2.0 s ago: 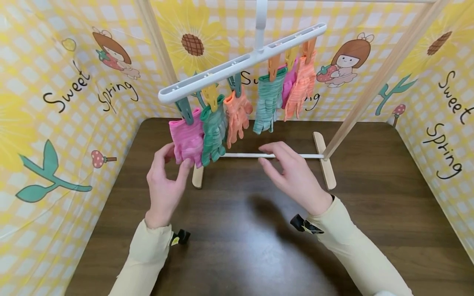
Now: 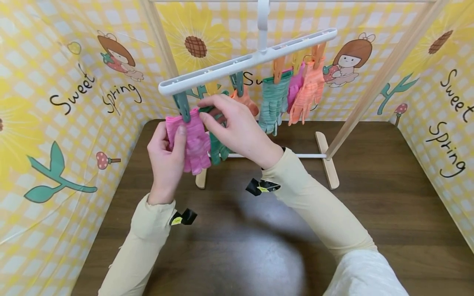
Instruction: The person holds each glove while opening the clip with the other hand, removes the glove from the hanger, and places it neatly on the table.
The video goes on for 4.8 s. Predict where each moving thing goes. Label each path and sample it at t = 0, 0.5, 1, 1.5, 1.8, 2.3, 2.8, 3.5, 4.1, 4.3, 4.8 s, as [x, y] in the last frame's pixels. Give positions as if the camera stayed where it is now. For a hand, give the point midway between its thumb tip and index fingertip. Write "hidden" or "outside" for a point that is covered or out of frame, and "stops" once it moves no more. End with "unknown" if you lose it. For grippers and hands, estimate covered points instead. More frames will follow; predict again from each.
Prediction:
pink knit glove: [191, 142] [194, 148] [194, 150] [197, 148] [197, 148] [197, 153] [197, 157] [195, 162] [186, 166] [182, 166] [173, 160]
left hand: [178, 126] [178, 127] [179, 129] [181, 130] [181, 132] [183, 141] [185, 145] [183, 151] [174, 155] [170, 156] [164, 152]
right hand: [191, 112] [180, 106] [174, 99] [176, 100] [176, 101] [178, 101] [184, 105] [221, 128] [253, 146] [259, 149] [267, 156]

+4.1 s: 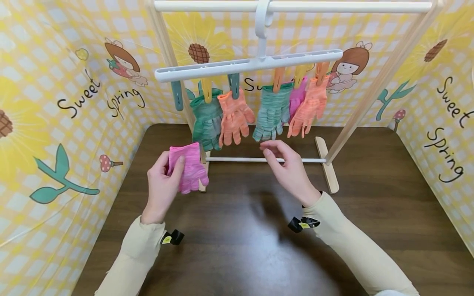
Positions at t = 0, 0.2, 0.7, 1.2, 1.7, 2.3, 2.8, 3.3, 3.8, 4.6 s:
pink knit glove: [189, 168] [187, 171] [177, 164] [174, 150] [181, 141] [174, 158] [177, 162] [170, 170] stops
left hand: [176, 158] [173, 159] [166, 155] [160, 145] [168, 144] [180, 165] [182, 171] [183, 174] [181, 171] [183, 144]
right hand: [254, 149] [259, 152] [267, 159] [271, 162] [270, 165] [270, 170] [268, 172] [267, 174] [264, 171] [261, 163]

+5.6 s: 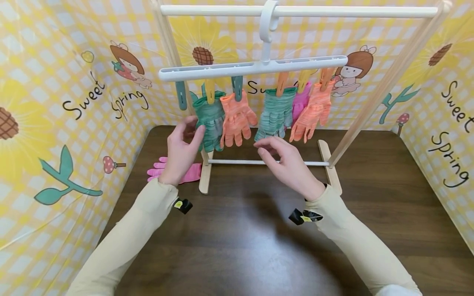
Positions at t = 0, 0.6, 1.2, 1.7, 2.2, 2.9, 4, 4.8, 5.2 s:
green knit glove: [210, 121] [210, 122] [207, 127] [207, 132] [208, 137] [211, 141] [214, 147] [214, 155] [214, 158]
left hand: [195, 124] [200, 117] [193, 117] [192, 121] [191, 124] [196, 127] [197, 131] [199, 141] [200, 143]
right hand: [248, 148] [240, 141] [222, 128] [213, 111] [209, 103] [203, 93] stops

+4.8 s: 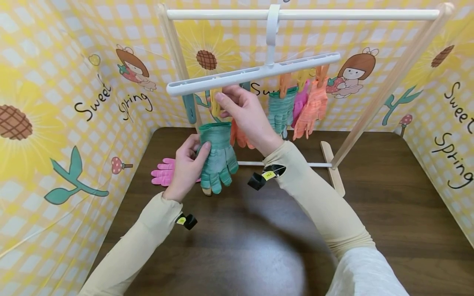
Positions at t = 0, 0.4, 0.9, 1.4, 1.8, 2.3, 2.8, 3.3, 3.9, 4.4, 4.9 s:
green knit glove: [218, 156] [219, 159] [219, 162] [221, 164] [222, 165] [236, 166] [252, 174] [245, 185] stops
left hand: [203, 142] [204, 144] [204, 146] [205, 148] [210, 155] [221, 165] [235, 173] [246, 191] stops
right hand: [208, 93] [210, 95] [215, 98] [221, 106] [238, 121] [266, 144] [286, 157] [293, 164] [292, 170] stops

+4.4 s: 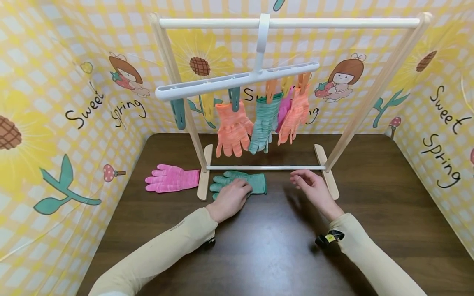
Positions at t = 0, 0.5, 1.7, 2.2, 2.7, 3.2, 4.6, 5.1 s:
orange knit glove: [234, 128] [234, 128] [234, 128] [237, 129] [239, 129] [238, 130] [238, 135] [237, 138]
left hand: [242, 193] [242, 192] [217, 150] [219, 134] [226, 131] [224, 131] [225, 134] [224, 137]
right hand: [284, 175] [283, 174] [276, 148] [268, 131] [253, 111] [236, 98] [228, 94] [227, 94]

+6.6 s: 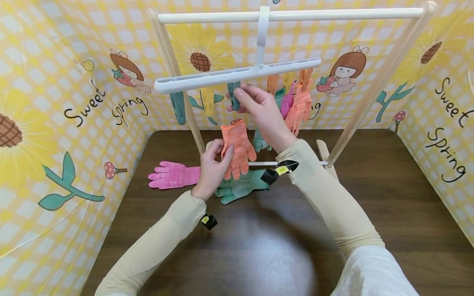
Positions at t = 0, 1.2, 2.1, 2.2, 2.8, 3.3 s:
orange knit glove: [238, 149] [244, 158] [276, 165] [281, 164] [311, 164] [318, 169]
left hand: [225, 147] [234, 157] [264, 168] [268, 168] [290, 168] [298, 173]
right hand: [226, 92] [275, 126] [314, 155] [315, 158] [321, 164] [324, 166]

